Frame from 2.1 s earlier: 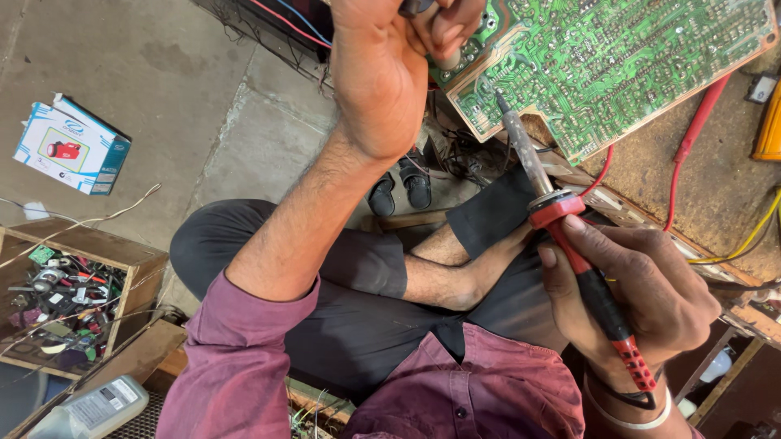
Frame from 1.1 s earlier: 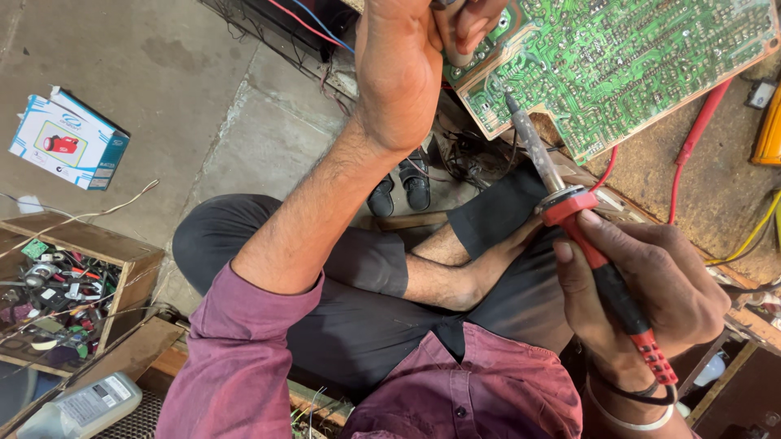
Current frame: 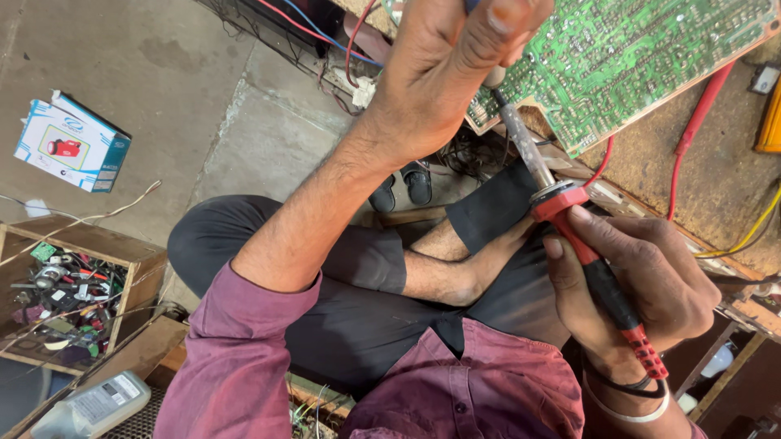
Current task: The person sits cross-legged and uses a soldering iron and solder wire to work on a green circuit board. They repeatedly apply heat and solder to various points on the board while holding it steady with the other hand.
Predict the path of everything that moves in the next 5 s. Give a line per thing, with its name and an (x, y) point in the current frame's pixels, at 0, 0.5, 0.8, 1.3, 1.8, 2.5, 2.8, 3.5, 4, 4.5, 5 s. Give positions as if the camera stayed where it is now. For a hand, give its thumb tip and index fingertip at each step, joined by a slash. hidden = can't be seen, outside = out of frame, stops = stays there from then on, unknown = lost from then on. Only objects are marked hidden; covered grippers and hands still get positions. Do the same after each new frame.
blue and silver desoldering pump: (486, 37) (467, 36) (440, 31) (403, 9) (420, 14) (434, 26) (438, 27) (485, 78) (482, 72) (475, 17) (458, 30)
left hand: (495, 26)/(502, 56) outside/(465, 20) outside/(410, 27) outside/(397, 29) outside/(408, 21) outside/(419, 25) outside/(440, 30) (475, 18)/(478, 67) (483, 7)/(492, 51) (516, 33)/(521, 40) (440, 28)/(465, 42)

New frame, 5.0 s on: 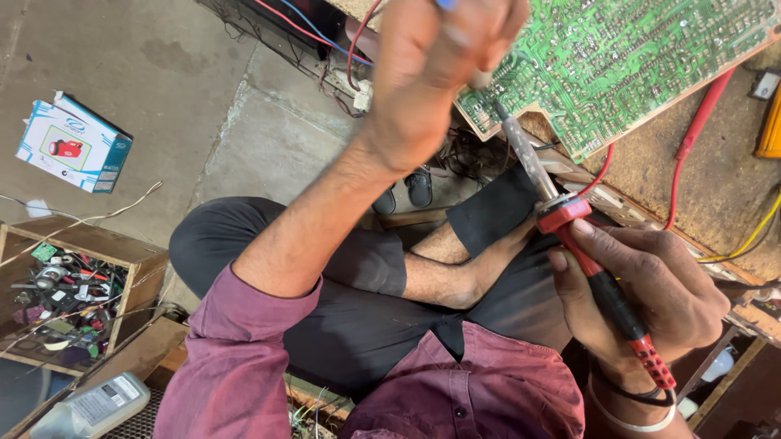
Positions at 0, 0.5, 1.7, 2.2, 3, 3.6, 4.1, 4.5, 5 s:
red and black soldering iron: (569, 232) (569, 229) (647, 174) (679, 130) (667, 139) (666, 147) (670, 203) (632, 205) (606, 203)
blue and silver desoldering pump: (461, 30) (388, 23) (424, 37) (429, 37) (460, 37) (502, 70) (455, 45) stops
left hand: (443, 30)/(467, 42) outside/(385, 39) outside/(415, 41) outside/(428, 47) outside/(469, 26) (501, 25)/(513, 57) (457, 5)/(474, 46) (449, 12)/(460, 47) (463, 13)/(467, 54)
right hand: (559, 247)/(586, 226) (554, 246)/(585, 226) (636, 212)/(661, 190) (681, 175)/(685, 140) (674, 170)/(654, 138) (669, 177)/(676, 152) (667, 229)/(690, 202) (620, 237)/(655, 214) (583, 236)/(596, 238)

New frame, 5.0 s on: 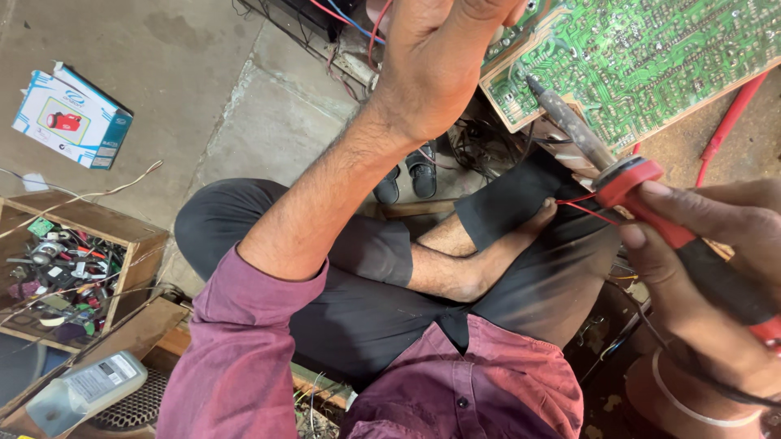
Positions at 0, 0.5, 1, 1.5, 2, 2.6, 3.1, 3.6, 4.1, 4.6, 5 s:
red and black soldering iron: (641, 198) (599, 218) (669, 178) (610, 215) (591, 214) (556, 227) (558, 230) (747, 302) outside outside outside
blue and silver desoldering pump: (491, 28) (493, 29) (490, 23) (498, 34) (495, 29) (515, 46) (509, 20) (536, 26) (483, 24) (480, 23) (488, 14)
left hand: outside/(501, 33) outside/(505, 29) outside/(510, 11) outside/(510, 29) outside/(507, 21) outside/(521, 35) (540, 23)/(540, 52) (420, 29)/(474, 76) (407, 45)/(434, 90) outside/(448, 35) outside/(460, 17)
right hand: (612, 231)/(628, 233) (585, 230)/(611, 209) (652, 203)/(680, 194) (596, 225)/(622, 198) (575, 227)/(594, 208) (538, 240)/(555, 222) (547, 244)/(566, 226) (764, 313)/(764, 299) outside outside outside

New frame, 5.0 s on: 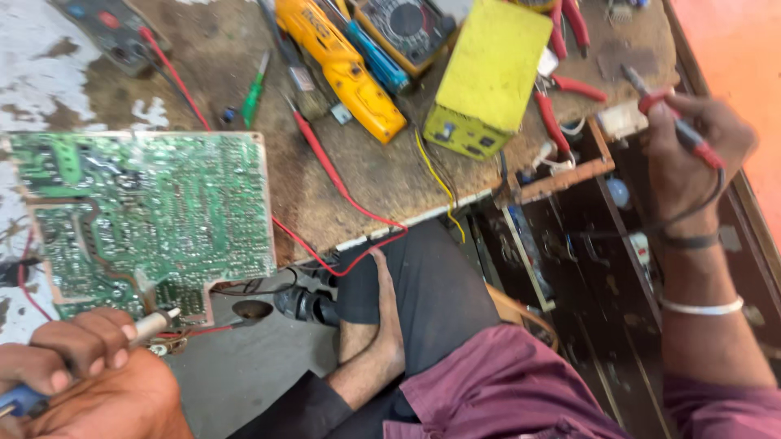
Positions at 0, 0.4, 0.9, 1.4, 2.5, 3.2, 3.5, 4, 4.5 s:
red and black soldering iron: (668, 113) (658, 92) (639, 117) (673, 87) hidden (546, 116) (508, 140) (436, 165) hidden
blue and silver desoldering pump: (67, 372) (21, 379) (38, 382) (37, 378) (41, 389) (41, 382) (50, 386) (35, 388) (33, 381)
left hand: (0, 406)/(76, 371) outside/(78, 380) outside/(85, 378) outside/(93, 377) outside/(80, 386) outside/(80, 379) outside/(88, 378) outside/(86, 376) outside/(84, 351)
right hand: (664, 86)/(667, 87) (644, 91)/(641, 89) (625, 114)/(620, 106) (671, 65)/(669, 55) unknown

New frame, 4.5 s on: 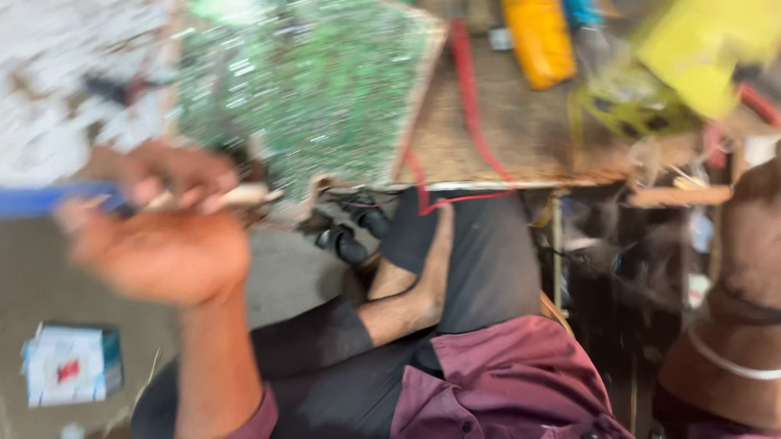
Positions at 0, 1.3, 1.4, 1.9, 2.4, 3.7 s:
red and black soldering iron: hidden outside outside outside outside (466, 147)
blue and silver desoldering pump: (120, 198) (125, 185) (113, 169) (129, 174) (156, 166) (208, 189)
left hand: (85, 185)/(169, 189) (47, 181)/(132, 183) (46, 183)/(132, 184) (94, 192)/(167, 189) (126, 166)/(176, 155) (170, 167)/(212, 182)
right hand: (756, 155)/(748, 160) outside outside outside outside (497, 133)/(474, 145)

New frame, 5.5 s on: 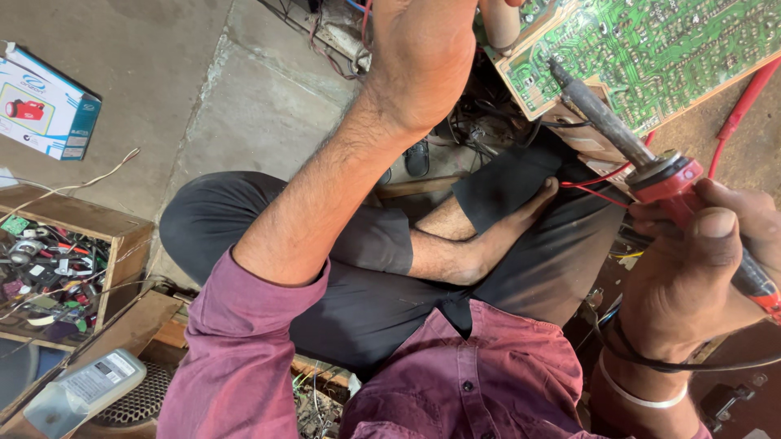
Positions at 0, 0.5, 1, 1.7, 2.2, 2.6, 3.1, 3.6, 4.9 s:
red and black soldering iron: (675, 195) (647, 203) (600, 215) (613, 211) (652, 225) (643, 215) (636, 218) (631, 214) (652, 215)
blue and silver desoldering pump: hidden (521, 21) (521, 20) hidden hidden hidden (470, 8) (455, 13) (424, 9)
right hand: (716, 237)/(692, 212) (677, 238)/(669, 217) (603, 231)/(636, 208) (625, 233)/(635, 221) (673, 264)/(671, 221) (663, 256)/(665, 222) (653, 251)/(656, 220) (649, 249)/(654, 219) (671, 249)/(677, 214)

